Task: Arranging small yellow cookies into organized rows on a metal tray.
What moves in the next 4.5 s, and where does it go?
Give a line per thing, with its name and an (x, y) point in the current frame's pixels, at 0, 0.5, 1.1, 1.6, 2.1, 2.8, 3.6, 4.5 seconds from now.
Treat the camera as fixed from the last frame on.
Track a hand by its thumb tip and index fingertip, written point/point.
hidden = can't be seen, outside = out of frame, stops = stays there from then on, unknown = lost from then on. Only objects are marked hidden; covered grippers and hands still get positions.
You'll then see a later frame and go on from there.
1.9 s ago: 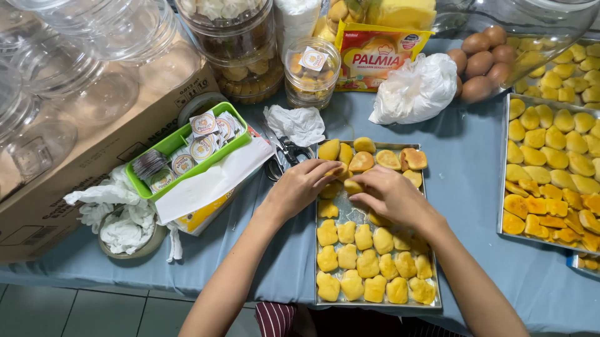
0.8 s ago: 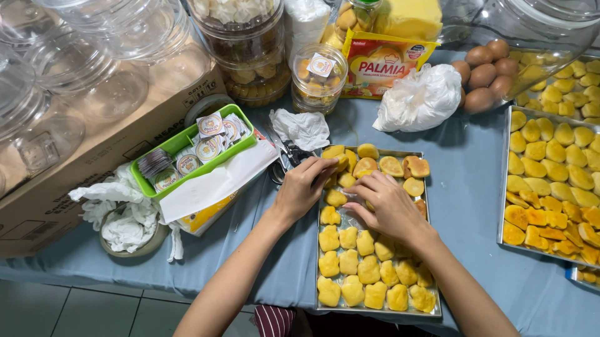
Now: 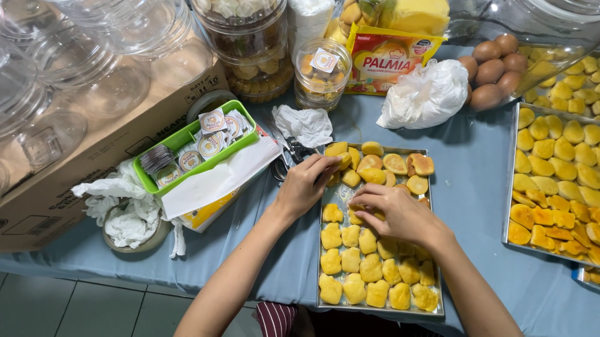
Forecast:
small yellow shaped cookie: (351, 178) (351, 178) (348, 182) (350, 198) (364, 204) (365, 203) (368, 219) (370, 214)
right hand: (359, 213)/(353, 209) (348, 211)/(346, 207) (349, 195)/(348, 176) (350, 201)/(343, 194) (372, 213)/(363, 197) (371, 213)/(358, 195) (368, 226)/(367, 218) (370, 243)/(363, 207)

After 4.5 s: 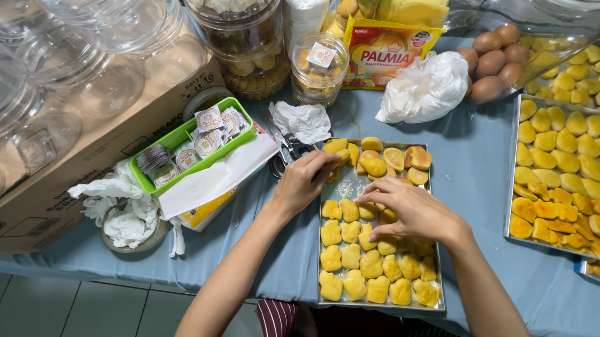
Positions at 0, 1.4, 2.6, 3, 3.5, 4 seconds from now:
small yellow shaped cookie: hidden (364, 182) (362, 173) (366, 160) (372, 165) (359, 186)
left hand: (332, 165)/(340, 157) (328, 156)/(335, 148) (348, 180)/(349, 167) (331, 186)/(333, 164) (333, 187)/(339, 167) (351, 197)/(367, 179)
right hand: (369, 239)/(361, 203) (362, 192)/(366, 173) (366, 184)/(367, 159) (381, 166)/(381, 141) (382, 167)/(379, 153) (360, 192)/(358, 162)

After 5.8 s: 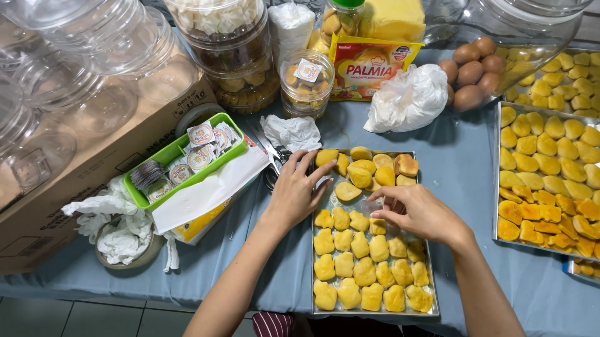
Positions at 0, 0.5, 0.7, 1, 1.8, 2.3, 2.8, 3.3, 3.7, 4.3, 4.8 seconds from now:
small rounded yellow cookie: hidden hidden hidden hidden (405, 184) (405, 184) (412, 165) (421, 204) (404, 224) stops
teardrop cookie with browned underside: hidden hidden hidden (409, 215) (409, 215) (409, 215) (409, 215) (405, 203) (403, 197) stops
teardrop yellow cookie: hidden hidden (338, 186) (338, 187) (326, 188) stops
left hand: (328, 180)/(334, 162) (337, 184)/(321, 189) (329, 180)/(318, 182) (329, 176)/(328, 160) (339, 186)/(343, 177) (339, 183)/(339, 172) (337, 182)/(336, 167) (336, 182)/(335, 167) (335, 182)/(334, 168) (335, 182)/(335, 171) (337, 181)/(335, 173)
right hand: (375, 216)/(369, 204) (371, 210)/(367, 194) (370, 211)/(367, 194) (401, 178)/(397, 167) (402, 209)/(407, 198) (405, 172)/(418, 157) (414, 171)/(418, 157) (426, 203)/(416, 192) (411, 222)/(405, 213) (400, 222)/(401, 217) (398, 213)/(402, 214)

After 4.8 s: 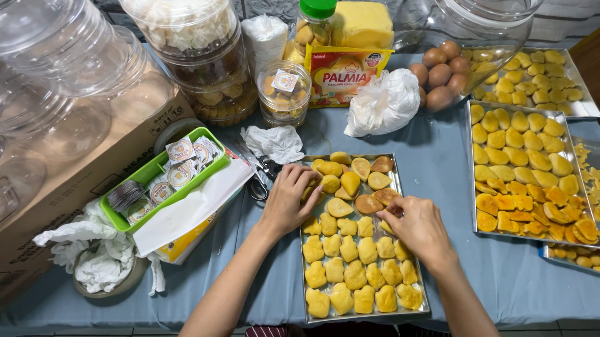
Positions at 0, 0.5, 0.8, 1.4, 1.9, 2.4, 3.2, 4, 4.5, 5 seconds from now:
teardrop cookie with browned underside: (386, 197) (386, 197) (386, 197) (387, 197) (382, 196) (381, 199) (404, 191) (351, 189) (361, 194) (397, 212)
teardrop yellow cookie: (308, 193) (308, 193) (308, 194) (309, 193) (309, 193) (309, 193) (313, 202) stops
left hand: (321, 187)/(319, 179) (321, 189)/(319, 181) (321, 188)/(319, 181) (321, 188)/(319, 180) (321, 189)/(318, 180) (321, 189)/(319, 180) (287, 179)/(288, 157) (314, 185)/(315, 167) (340, 203)/(339, 193) (396, 264)/(394, 228)
right hand: (383, 213)/(387, 214) (381, 216)/(383, 216) (398, 205)/(392, 201) (382, 201)/(385, 184) (394, 209)/(392, 199) (382, 209)/(380, 191) (406, 192)/(402, 176) (335, 191)/(333, 179) (368, 189)/(360, 181) (398, 209)/(389, 201)

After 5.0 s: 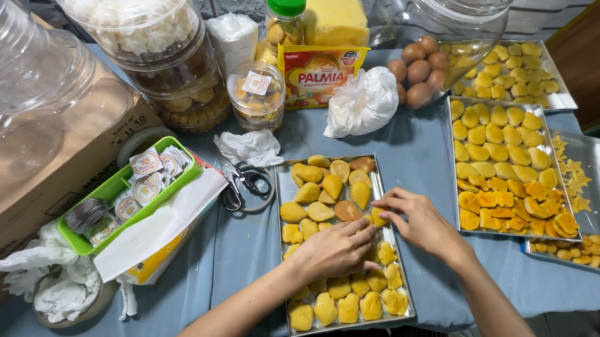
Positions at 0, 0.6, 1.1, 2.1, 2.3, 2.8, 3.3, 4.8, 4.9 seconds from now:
teardrop cookie with browned underside: (379, 216) (371, 217) (372, 213) (375, 212) (375, 212) (365, 199) (356, 188) (361, 180) (361, 180)
left hand: (378, 270)/(376, 233) (381, 269)/(371, 233) (370, 252)/(370, 238) (339, 213)/(335, 208) (330, 197)/(324, 190) (313, 191)/(307, 173) (302, 182)/(294, 171) (295, 174)/(289, 164) (295, 174)/(289, 164)
right hand: (380, 213)/(371, 205) (379, 222)/(367, 204) (374, 220)/(368, 209) (315, 308)/(314, 250) (315, 310)/(313, 250) (342, 222)/(339, 192) (333, 189)/(332, 168) (337, 222)/(341, 208) (337, 217)/(337, 208)

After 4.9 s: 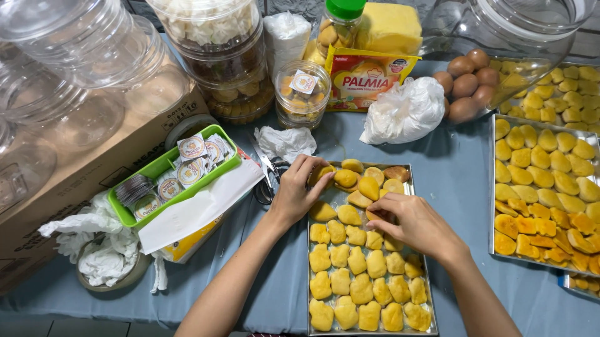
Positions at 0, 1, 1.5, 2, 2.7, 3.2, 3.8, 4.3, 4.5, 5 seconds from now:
teardrop cookie with browned underside: (376, 216) (404, 220) (405, 220) (401, 217) (402, 215) (405, 220) stops
left hand: (331, 175)/(326, 164) (330, 175)/(327, 165) (331, 175)/(327, 165) (331, 176)/(327, 166) (331, 175)/(328, 166) (331, 175)/(327, 166) (331, 175)/(327, 167) (331, 176)/(322, 173) (328, 177)/(331, 169) (330, 185)/(329, 177)
right hand: (369, 222)/(368, 214) (412, 231)/(411, 224) (410, 230)/(414, 221) (408, 229)/(403, 217) (399, 220)/(404, 211) (405, 224)/(409, 215) (375, 202)/(378, 183) (391, 189)/(395, 177) (394, 188)/(398, 177) (407, 204)/(407, 192)

